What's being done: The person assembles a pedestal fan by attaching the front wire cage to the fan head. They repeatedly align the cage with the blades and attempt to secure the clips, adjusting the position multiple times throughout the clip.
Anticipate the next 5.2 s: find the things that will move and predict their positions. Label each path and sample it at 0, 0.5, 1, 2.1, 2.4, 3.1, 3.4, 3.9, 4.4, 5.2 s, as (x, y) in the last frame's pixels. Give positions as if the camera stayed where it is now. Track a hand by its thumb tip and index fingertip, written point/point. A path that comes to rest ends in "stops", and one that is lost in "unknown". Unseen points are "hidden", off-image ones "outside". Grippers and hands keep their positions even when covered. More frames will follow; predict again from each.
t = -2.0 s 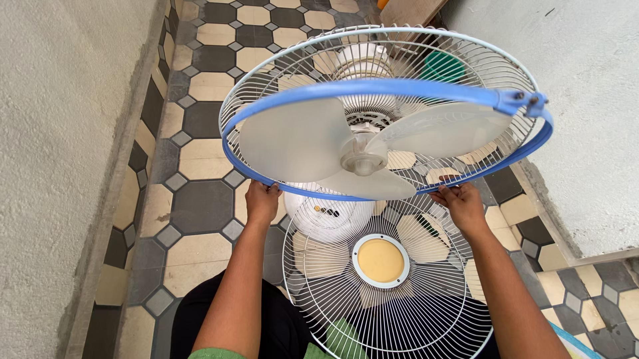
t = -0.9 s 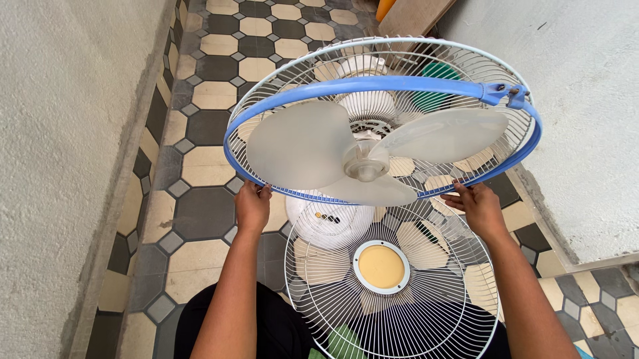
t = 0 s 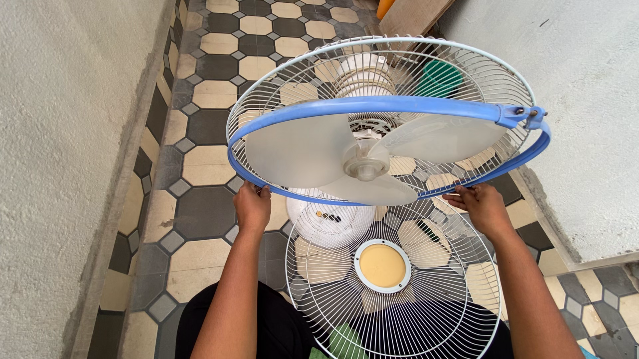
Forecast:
blue plastic fan rim ring: (387, 151) (387, 137) (388, 135) (368, 140) (368, 145) (366, 141) (370, 152) (371, 145) stops
left hand: (265, 190)/(264, 188) (259, 179)/(259, 172) (238, 155)/(239, 142) (236, 136)/(243, 125) stops
right hand: (462, 188)/(455, 190) (466, 186)/(460, 190) (508, 160)/(501, 160) (502, 81)/(489, 64) (488, 83)/(494, 34) (476, 68)/(480, 40) (483, 70)/(474, 43) (490, 85)/(520, 28) (519, 75)/(515, 56) (514, 104)/(512, 78)

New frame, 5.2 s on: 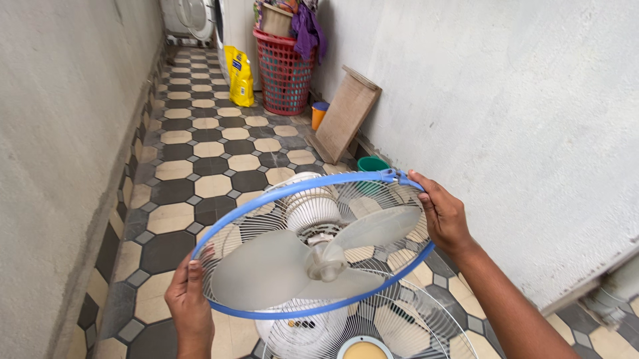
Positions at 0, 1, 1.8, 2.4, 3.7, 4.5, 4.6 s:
blue plastic fan rim ring: (315, 244) (305, 228) (300, 218) (312, 221) (313, 224) (300, 212) (299, 212)
left hand: (195, 261)/(201, 249) (177, 267)/(192, 254) (175, 279)/(194, 261) (172, 282)/(191, 258) (179, 277)/(196, 257) (178, 270)/(195, 256) (178, 269)/(195, 259)
right hand: (416, 194)/(409, 175) (409, 266)/(409, 253) (383, 275)/(387, 262) (360, 275)/(360, 269) (394, 264)/(392, 257) (423, 244)/(415, 240) (430, 237)/(423, 230)

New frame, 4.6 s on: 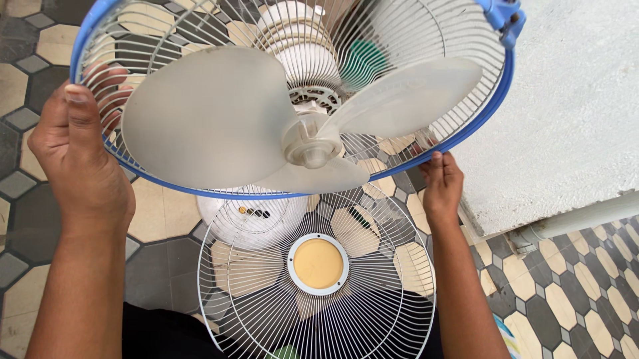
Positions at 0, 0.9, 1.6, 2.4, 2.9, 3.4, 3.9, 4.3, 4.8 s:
blue plastic fan rim ring: (295, 75) (307, 103) (305, 130) (294, 134) (293, 131) (295, 130) (296, 131) (323, 136) (330, 137)
left hand: (81, 104)/(117, 99) (94, 105)/(120, 86) (122, 135)/(131, 120) (115, 131)/(136, 113) (120, 130)/(136, 113) (122, 127)/(139, 112) (120, 133)/(132, 120) (143, 85)/(136, 41) (392, 3)/outside
right hand: (436, 153)/(427, 144) (494, 113)/(484, 89) (493, 50)/(466, 20) (464, 60)/(465, 15) (461, 30)/outside (448, 35)/(454, 23) (442, 31)/(447, 49) (448, 47)/(451, 65) (440, 49)/(448, 60)

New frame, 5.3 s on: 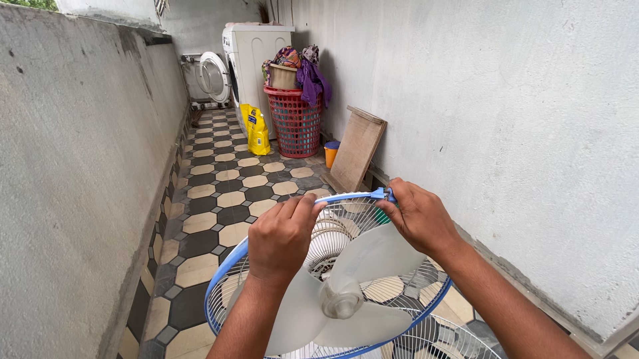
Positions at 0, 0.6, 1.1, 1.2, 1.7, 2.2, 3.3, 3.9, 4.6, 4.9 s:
blue plastic fan rim ring: (327, 280) (329, 276) (333, 273) (331, 271) (337, 271) (335, 268) (327, 272) (325, 281) (331, 276) (332, 276)
left hand: (323, 204)/(310, 196) (326, 206)/(311, 188) (326, 207)/(317, 190) (326, 204)/(312, 196) (325, 202)/(311, 199) (321, 203)/(305, 197) (338, 207)/(341, 193) (267, 235)/(264, 217) (262, 244)/(258, 233) (247, 256)/(246, 244)
right hand: (377, 203)/(390, 201) (372, 202)/(393, 199) (372, 199)/(390, 196) (374, 197)/(389, 194) (371, 196)/(389, 192) (372, 190)/(380, 190) (383, 205)/(381, 190) (413, 211)/(409, 197) (424, 210)/(424, 197) (425, 209)/(427, 198)

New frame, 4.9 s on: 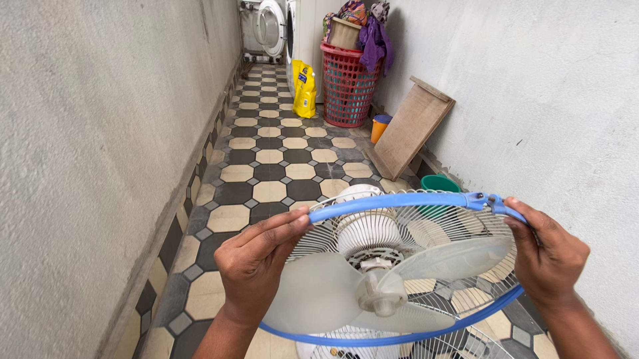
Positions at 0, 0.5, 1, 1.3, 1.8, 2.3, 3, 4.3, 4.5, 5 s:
blue plastic fan rim ring: (387, 269) (397, 261) (390, 245) (392, 238) (385, 236) (382, 233) (376, 227) (389, 230) (389, 228) (354, 244)
left hand: (301, 228)/(304, 215) (248, 258)/(239, 236) (253, 295)/(247, 284) (276, 301)/(259, 292) (326, 318)/(309, 309) (326, 313)/(322, 308) (358, 319)/(355, 311) (360, 312)/(355, 308) (362, 311)/(355, 303) (399, 358)/outside
right hand: (507, 216)/(513, 204) (509, 266)/(519, 252) (458, 302)/(463, 304) (449, 300)/(455, 302) (446, 299)/(450, 301) (447, 297)/(449, 301) (447, 294)/(451, 298) (444, 289)/(446, 292) (435, 294)/(433, 293) (427, 302)/(430, 290)

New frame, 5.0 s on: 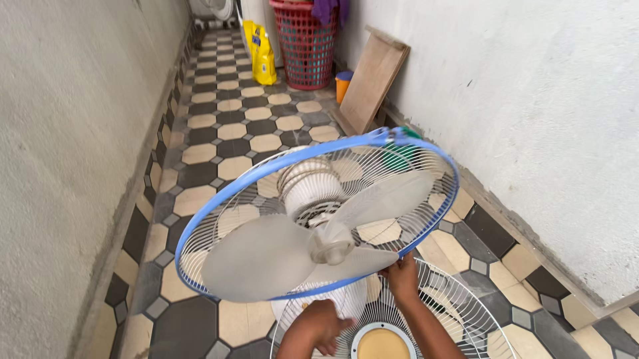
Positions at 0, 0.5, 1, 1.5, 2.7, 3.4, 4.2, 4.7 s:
blue plastic fan rim ring: (318, 216) (305, 208) (311, 202) (317, 199) (317, 199) (319, 195) (316, 199) (299, 224)
left hand: (360, 316)/(337, 332) (412, 135)/(380, 121) (411, 138)/(388, 119) (400, 145)/(380, 128) (400, 133)/(383, 113) (398, 131)/(378, 118) (398, 133)/(380, 115) (400, 148)/(366, 137)
right hand: (391, 260)/(394, 249) (386, 265)/(389, 252) (324, 292)/(327, 279) (328, 288)/(332, 274) (353, 277)/(349, 276) (353, 275)/(350, 271) (376, 265)/(371, 263) (445, 224)/(439, 210)

